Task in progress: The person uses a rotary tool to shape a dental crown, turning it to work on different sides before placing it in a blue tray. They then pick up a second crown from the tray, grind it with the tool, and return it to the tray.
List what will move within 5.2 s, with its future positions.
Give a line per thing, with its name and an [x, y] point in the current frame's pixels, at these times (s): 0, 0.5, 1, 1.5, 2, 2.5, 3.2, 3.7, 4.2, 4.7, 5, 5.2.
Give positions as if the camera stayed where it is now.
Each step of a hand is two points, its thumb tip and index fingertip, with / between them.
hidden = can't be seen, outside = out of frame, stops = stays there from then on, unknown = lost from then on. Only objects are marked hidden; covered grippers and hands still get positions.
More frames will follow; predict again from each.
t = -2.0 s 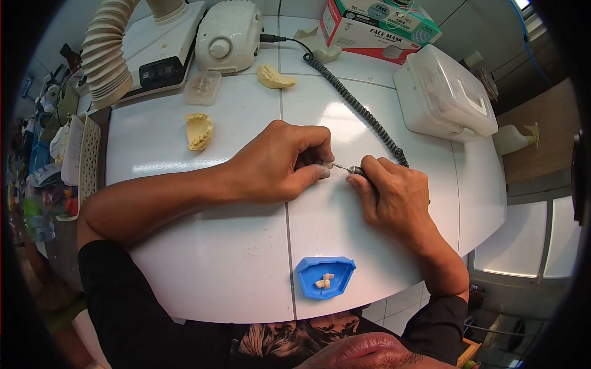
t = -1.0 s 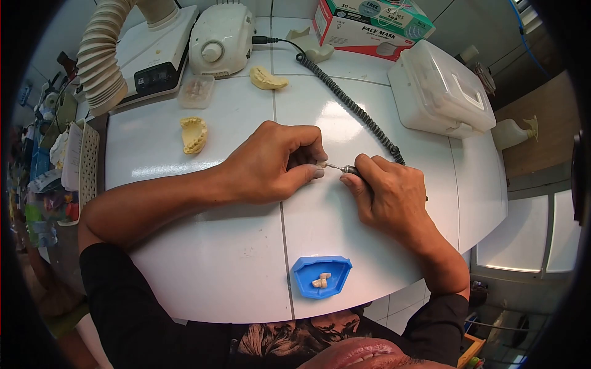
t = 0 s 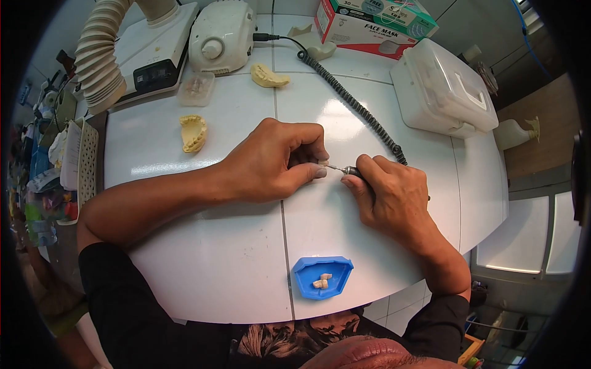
rotary tool handpiece with coiled cord: [354, 172] [354, 171] [353, 171] [353, 171] [355, 171] [354, 172] [352, 171] [355, 171] [363, 167] [377, 157] stops
left hand: [317, 176]/[314, 165] [316, 176]/[314, 166] [316, 175]/[315, 165] [316, 175]/[314, 165] [316, 174]/[315, 165] [315, 172]/[315, 164] [316, 172]/[314, 164] [316, 175]/[316, 165] [323, 166]/[323, 154] [312, 146]/[324, 139] [299, 136]/[319, 130] [298, 132]/[318, 125]
right hand: [345, 177]/[365, 179] [345, 177]/[365, 179] [346, 177]/[365, 179] [346, 177]/[364, 179] [346, 178]/[366, 179] [344, 178]/[364, 180] [344, 178]/[364, 180] [347, 176]/[366, 178] [354, 171]/[372, 176] [371, 161]/[384, 167] stops

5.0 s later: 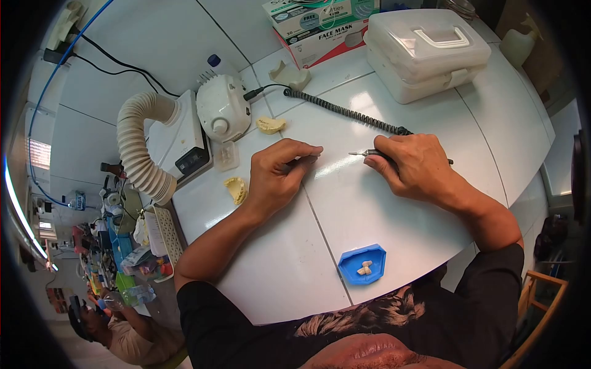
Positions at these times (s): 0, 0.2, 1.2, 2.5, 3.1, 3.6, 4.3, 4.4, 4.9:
rotary tool handpiece with coiled cord: [374, 153] [373, 153] [370, 159] [362, 173] stops
left hand: [307, 163]/[318, 152] [305, 160]/[316, 149] [325, 178]/[331, 167] [335, 189]/[333, 177] stops
right hand: [369, 160]/[386, 158] [369, 161]/[387, 158] [365, 168]/[383, 162] [357, 182]/[377, 173] stops

